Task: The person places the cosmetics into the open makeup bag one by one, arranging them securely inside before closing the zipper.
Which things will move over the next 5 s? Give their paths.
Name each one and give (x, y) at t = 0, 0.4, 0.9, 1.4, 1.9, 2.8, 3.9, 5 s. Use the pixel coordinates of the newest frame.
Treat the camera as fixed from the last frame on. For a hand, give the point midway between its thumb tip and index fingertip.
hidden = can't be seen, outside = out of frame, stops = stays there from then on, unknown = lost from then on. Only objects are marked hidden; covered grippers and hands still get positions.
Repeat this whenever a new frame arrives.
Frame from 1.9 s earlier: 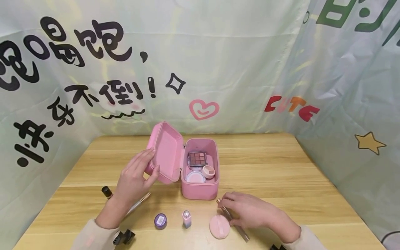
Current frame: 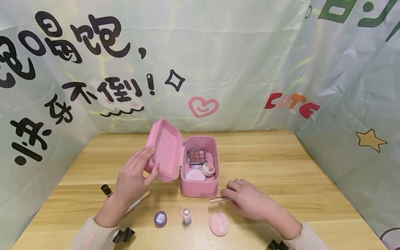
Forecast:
rose-gold cosmetic pen: (225, 199) (225, 190) (221, 176) (209, 168) (201, 166) (196, 169) (198, 167) (198, 165)
right hand: (230, 199) (233, 190) (229, 175) (218, 166) (209, 163) (204, 164) (205, 164) (215, 179)

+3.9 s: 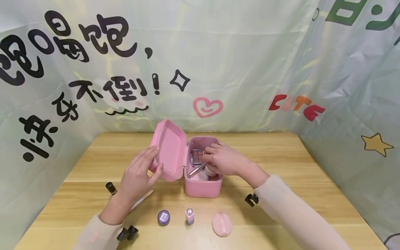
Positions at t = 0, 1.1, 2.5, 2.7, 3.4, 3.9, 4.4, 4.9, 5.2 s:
round pink powder puff: (222, 224) (222, 224) (221, 225) (221, 225) (221, 225) (219, 222) (219, 208) (214, 190) (210, 175)
right hand: (208, 164) (219, 179) (219, 226) (219, 230) (222, 233) (220, 227) (219, 213) (214, 194) (209, 180)

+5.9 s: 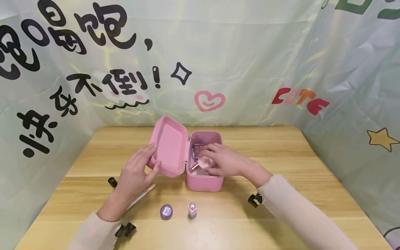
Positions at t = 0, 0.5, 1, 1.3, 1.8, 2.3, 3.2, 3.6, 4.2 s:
round pink powder puff: (206, 162) (205, 167) (203, 171) (204, 171) (204, 174) (201, 177) stops
right hand: (206, 165) (207, 168) (207, 171) (207, 172) (205, 171) (206, 171) (206, 182) (202, 191) (196, 209)

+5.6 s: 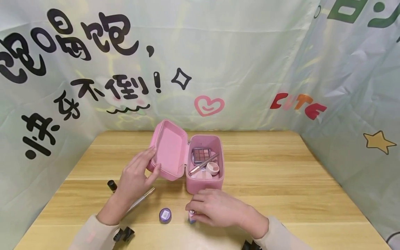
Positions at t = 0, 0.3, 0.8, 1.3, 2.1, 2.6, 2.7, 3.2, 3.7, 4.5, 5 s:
small pink-and-blue bottle with silver cap: (192, 216) (192, 216) (192, 217) (198, 206) (200, 185) (201, 170) (202, 167) (201, 160) (197, 158) (193, 159) (193, 161)
right hand: (192, 217) (193, 217) (193, 217) (198, 207) (201, 184) (203, 169) (204, 166) (202, 157) (198, 155) (194, 158) (194, 160)

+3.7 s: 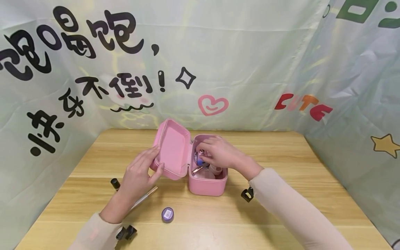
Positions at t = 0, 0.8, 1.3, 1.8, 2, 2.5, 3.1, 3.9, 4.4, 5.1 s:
right hand: (202, 155) (197, 158) (198, 160) (198, 158) (199, 159) (200, 160) (200, 169) (193, 187) (184, 201) (166, 219)

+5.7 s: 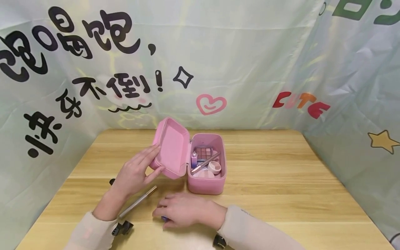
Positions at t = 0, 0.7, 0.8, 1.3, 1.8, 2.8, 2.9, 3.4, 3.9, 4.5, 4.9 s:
small purple jar with white label: (166, 217) (169, 218) (170, 217) (176, 207) (182, 199) (196, 172) (197, 169) (201, 163) (199, 168) (195, 170) (195, 172)
left hand: (163, 159) (167, 157) (167, 157) (172, 155) stops
right hand: (162, 224) (170, 222) (170, 221) (176, 212) (181, 203) (195, 176) (196, 173) (201, 166) (199, 170) (197, 172) (200, 169)

